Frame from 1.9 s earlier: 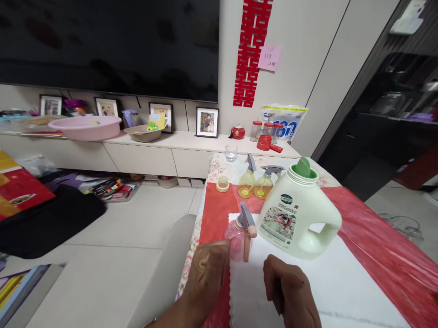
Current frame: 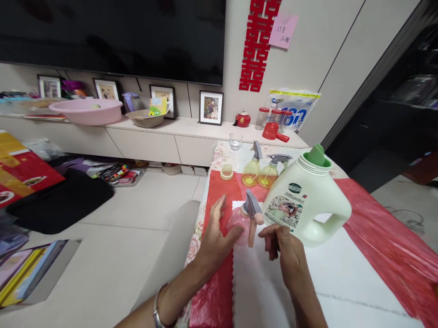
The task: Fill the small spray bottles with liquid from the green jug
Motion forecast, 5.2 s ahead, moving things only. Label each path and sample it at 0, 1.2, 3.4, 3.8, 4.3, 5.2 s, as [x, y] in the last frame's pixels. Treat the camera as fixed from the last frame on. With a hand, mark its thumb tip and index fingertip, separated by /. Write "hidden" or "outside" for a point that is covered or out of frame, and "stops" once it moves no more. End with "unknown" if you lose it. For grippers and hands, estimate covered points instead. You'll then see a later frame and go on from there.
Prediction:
pink spray bottle: [241, 224] [254, 219] [276, 258] [268, 251] [271, 255] [272, 253]
left hand: [240, 224]/[223, 196] [243, 203]/[256, 198] [280, 297]/[282, 228] [272, 288]/[273, 225] [277, 265]/[281, 244] [278, 273]/[280, 235]
right hand: [281, 225]/[260, 239] [251, 244]/[263, 204] [287, 239]/[279, 230] [272, 243]/[270, 225] [274, 249]/[268, 227] [276, 249]/[272, 229]

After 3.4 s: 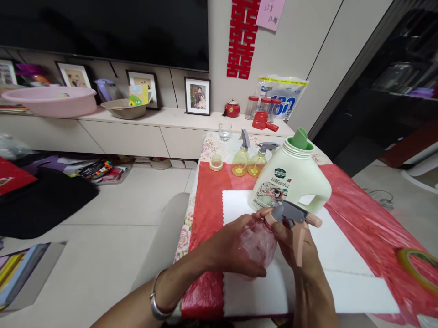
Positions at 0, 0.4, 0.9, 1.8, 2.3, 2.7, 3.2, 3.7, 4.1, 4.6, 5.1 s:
pink spray bottle: [261, 241] [255, 234] [257, 238] [258, 237] [259, 238] [259, 236] [259, 239] [256, 241] stops
left hand: [265, 275]/[268, 213] [259, 268]/[260, 210] [263, 246]/[267, 227] [263, 254]/[265, 219] [267, 249]/[266, 219] [268, 248]/[267, 221] [263, 248]/[260, 216] [261, 248]/[260, 218] [257, 245]/[266, 223] [256, 244]/[258, 220] [256, 245]/[255, 217]
right hand: [271, 222]/[265, 214] [258, 227]/[257, 211] [260, 232]/[253, 212] [262, 232]/[258, 214] [261, 235]/[257, 216] [263, 236]/[256, 214] [268, 237]/[258, 225] [263, 236]/[261, 228] [259, 236]/[260, 225] [255, 233]/[263, 223] [252, 232]/[263, 225]

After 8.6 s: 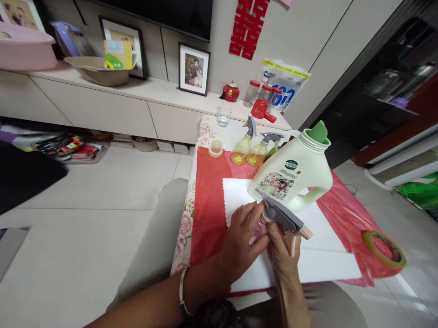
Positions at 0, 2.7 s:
left hand: [264, 231]/[265, 205] [245, 169]/[254, 168]

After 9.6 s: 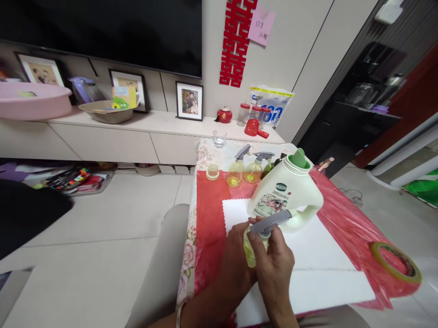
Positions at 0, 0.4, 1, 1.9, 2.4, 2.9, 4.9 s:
yellow spray bottle: [252, 247] [251, 248] [252, 248] [253, 258] [254, 263] [270, 266] [261, 215]
grey and pale green spray head: [269, 223] [266, 224] [262, 225] [246, 153] [220, 195] stops
pale green detergent jug: [287, 194] [287, 194] [287, 194] [287, 194] [287, 194] [287, 194] [358, 237]
left hand: [264, 257]/[255, 226] [262, 268]/[254, 230] [261, 269]/[253, 230] [256, 285]/[250, 236] [258, 291]/[250, 239] [273, 295]/[265, 240] [266, 230]/[256, 202]
right hand: [249, 233]/[252, 222] [250, 238]/[253, 216] [252, 241]/[252, 223] [253, 171]/[254, 165] [222, 197]/[224, 195] unknown

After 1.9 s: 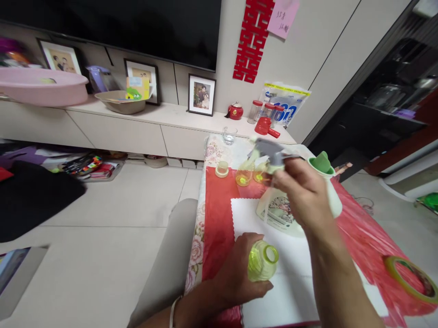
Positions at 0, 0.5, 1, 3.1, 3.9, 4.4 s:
yellow spray bottle: [262, 261] [263, 266] [281, 271] [272, 218] stops
grey and pale green spray head: [268, 153] [229, 193] stops
pale green detergent jug: [301, 200] [301, 200] [301, 200] [383, 253] [378, 246] [375, 242]
left hand: [265, 288]/[261, 238] [266, 294]/[261, 242] [282, 301]/[277, 245] [276, 233]/[267, 204] stops
right hand: [274, 173]/[273, 166] [232, 195]/[233, 194] unknown

